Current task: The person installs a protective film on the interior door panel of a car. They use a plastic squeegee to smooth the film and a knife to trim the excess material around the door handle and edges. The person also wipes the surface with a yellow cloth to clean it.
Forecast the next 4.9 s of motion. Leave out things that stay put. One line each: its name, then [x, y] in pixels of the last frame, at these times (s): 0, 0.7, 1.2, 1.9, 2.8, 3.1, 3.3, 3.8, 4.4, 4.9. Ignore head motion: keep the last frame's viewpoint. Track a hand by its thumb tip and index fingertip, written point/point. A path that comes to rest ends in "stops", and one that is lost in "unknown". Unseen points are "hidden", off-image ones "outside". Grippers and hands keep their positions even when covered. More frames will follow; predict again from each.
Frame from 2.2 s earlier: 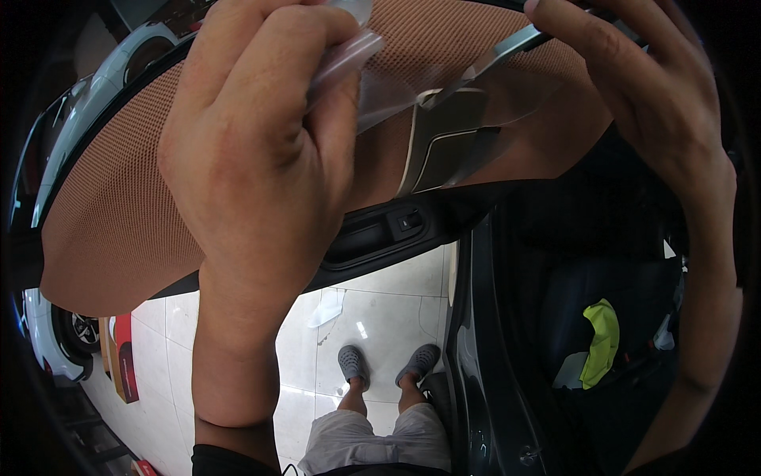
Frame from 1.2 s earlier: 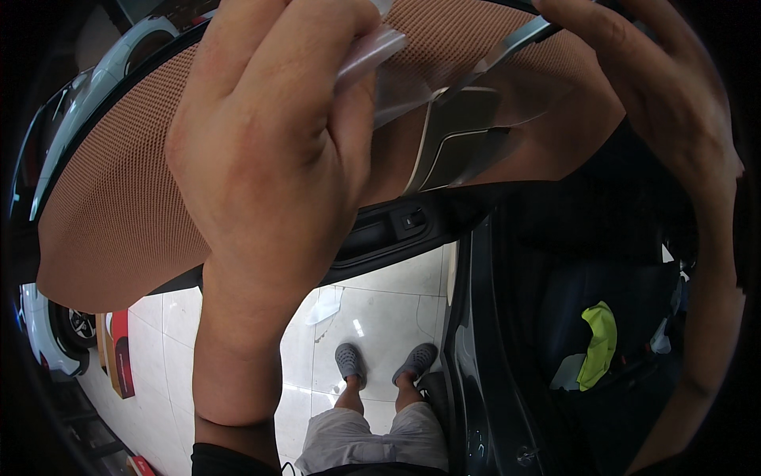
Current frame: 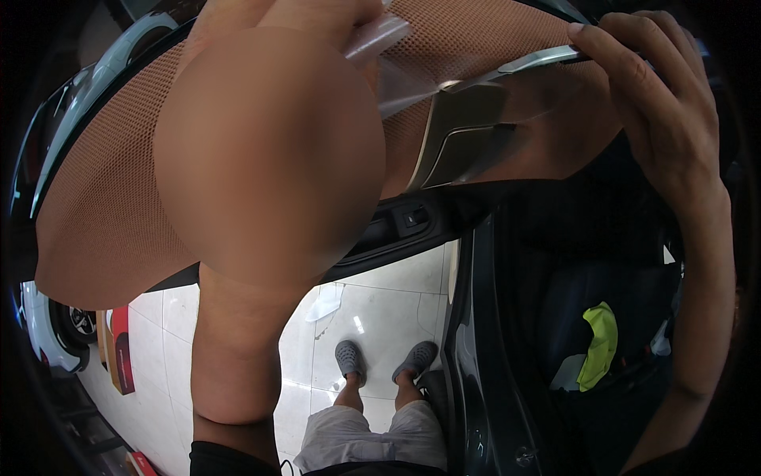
snap-off utility knife: [551, 55] [557, 93] [561, 103] [568, 110] [567, 132] [553, 153] [543, 164] [526, 175] [527, 172] [542, 165]
clear protective film: [401, 77] [397, 87] [396, 95] [387, 92] stops
left hand: [369, 53]/[374, 29] [367, 57]/[375, 29] [361, 63]/[369, 30] [352, 56]/[363, 22] [351, 51]/[360, 11] [350, 54]/[357, 14] [345, 56]/[355, 16] [353, 59]/[343, 20] [358, 62]/[359, 25] [348, 60]/[357, 25]
right hand: [614, 83]/[578, 38] [612, 115]/[579, 75] [609, 126]/[580, 92] [601, 137]/[587, 104] [587, 162]/[580, 132] [567, 182]/[562, 158] [550, 192]/[550, 170] [523, 219]/[532, 194] [534, 208]/[541, 179] [552, 195]/[554, 168]

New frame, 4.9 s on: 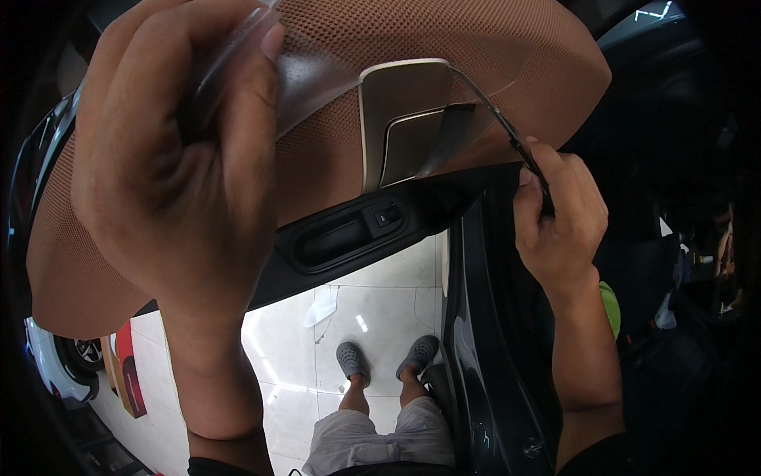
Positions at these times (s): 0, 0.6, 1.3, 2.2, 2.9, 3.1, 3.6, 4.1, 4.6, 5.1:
snap-off utility knife: [515, 140] [519, 136] [510, 145] [465, 168] [459, 182] [456, 186] [448, 200] [449, 224] [469, 223] [478, 213]
clear protective film: [301, 81] [303, 81] [306, 83] [307, 88] [312, 100] [320, 122] [342, 187] [298, 51] [354, 185] [370, 164]
left hand: [250, 57]/[254, 17] [254, 55]/[254, 17] [256, 54]/[257, 15] [259, 64]/[258, 21] [267, 80]/[263, 34] unknown
right hand: [531, 173]/[528, 143] [535, 166]/[531, 138] [522, 180]/[519, 151] [461, 216]/[465, 191] [454, 223]/[458, 201] [451, 225]/[455, 202] [456, 235]/[461, 211] [450, 267]/[463, 228] [469, 275]/[490, 229] [472, 270]/[491, 244]

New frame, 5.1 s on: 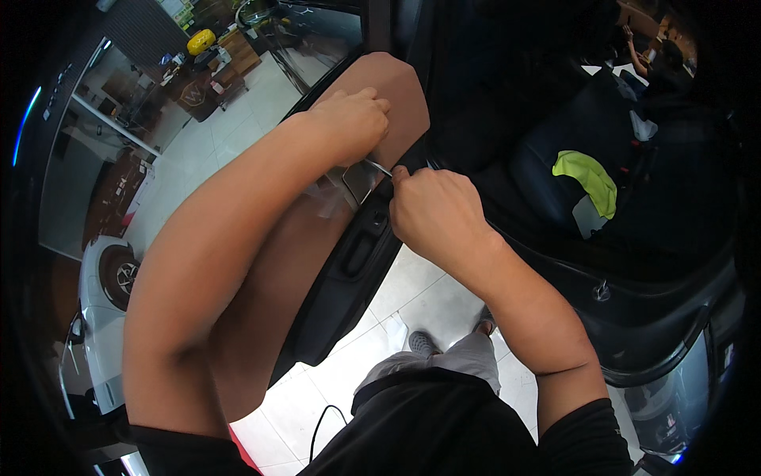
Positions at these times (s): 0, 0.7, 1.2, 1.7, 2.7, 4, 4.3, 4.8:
snap-off utility knife: [385, 171] [375, 168] [412, 182] [398, 177] [371, 151] [453, 242] [431, 255] [438, 282]
left hand: [352, 145]/[360, 141] [357, 141]/[368, 136] [358, 142]/[365, 137] [349, 147]/[351, 142] [293, 188]/[290, 178] [353, 433]/[349, 436] [395, 354]/[391, 353] [440, 282]/[446, 287]
right hand: [404, 197]/[406, 180] [392, 197]/[397, 199] [435, 211]/[436, 204] [383, 187]/[378, 182] [347, 158]/[352, 159] [462, 255]/[450, 240] [445, 269]/[432, 259] [509, 207]/[511, 191]

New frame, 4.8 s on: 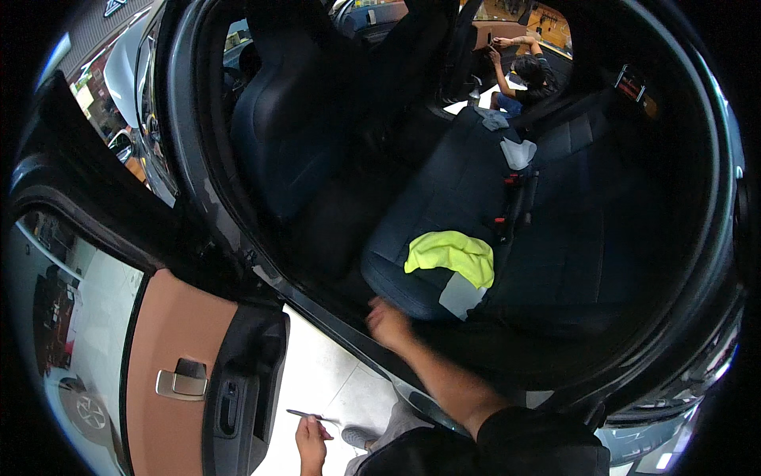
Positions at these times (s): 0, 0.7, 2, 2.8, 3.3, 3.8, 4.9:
snap-off utility knife: [310, 416] hidden [320, 466] outside outside outside [274, 426]
yellow cloth: [453, 255] [458, 257] [319, 327] [238, 396] [258, 397] [263, 390] [455, 277]
left hand: [310, 418]/[320, 417] [321, 466]/[322, 464] [320, 474]/[322, 472] outside outside outside [276, 429]/[279, 423]
right hand: [362, 328]/[362, 309] [463, 285]/[473, 268] [334, 328]/[321, 323] [214, 428]/[217, 425] [224, 426]/[227, 427] [233, 406]/[230, 401] [298, 428]/[285, 416]

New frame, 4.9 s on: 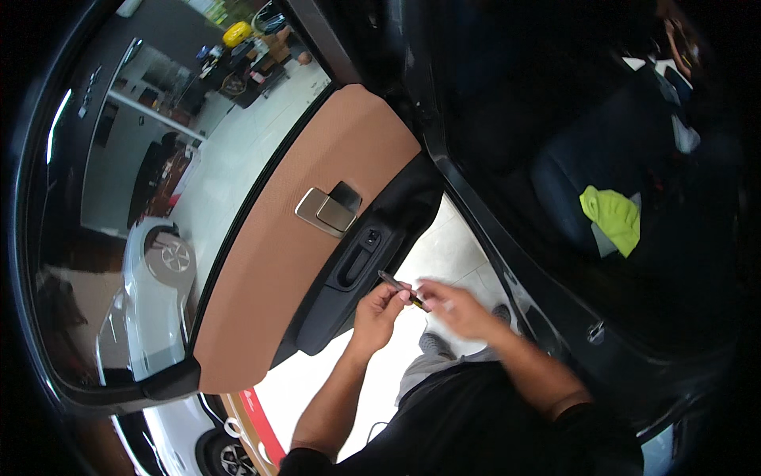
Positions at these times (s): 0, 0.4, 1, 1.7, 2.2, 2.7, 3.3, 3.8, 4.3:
snap-off utility knife: [403, 290] [423, 243] [396, 220] [364, 208] [367, 205] [364, 207] [364, 206] [370, 212] [376, 216]
left hand: [406, 293]/[410, 289] [275, 240]/[257, 213] [273, 231]/[250, 203] stops
right hand: [429, 301]/[419, 283] [436, 258]/[436, 259] [401, 241]/[401, 230] [379, 231]/[374, 218] [381, 228]/[376, 216] [378, 228]/[373, 216] [380, 229]/[371, 209] [385, 233]/[375, 213] [390, 236]/[380, 217]

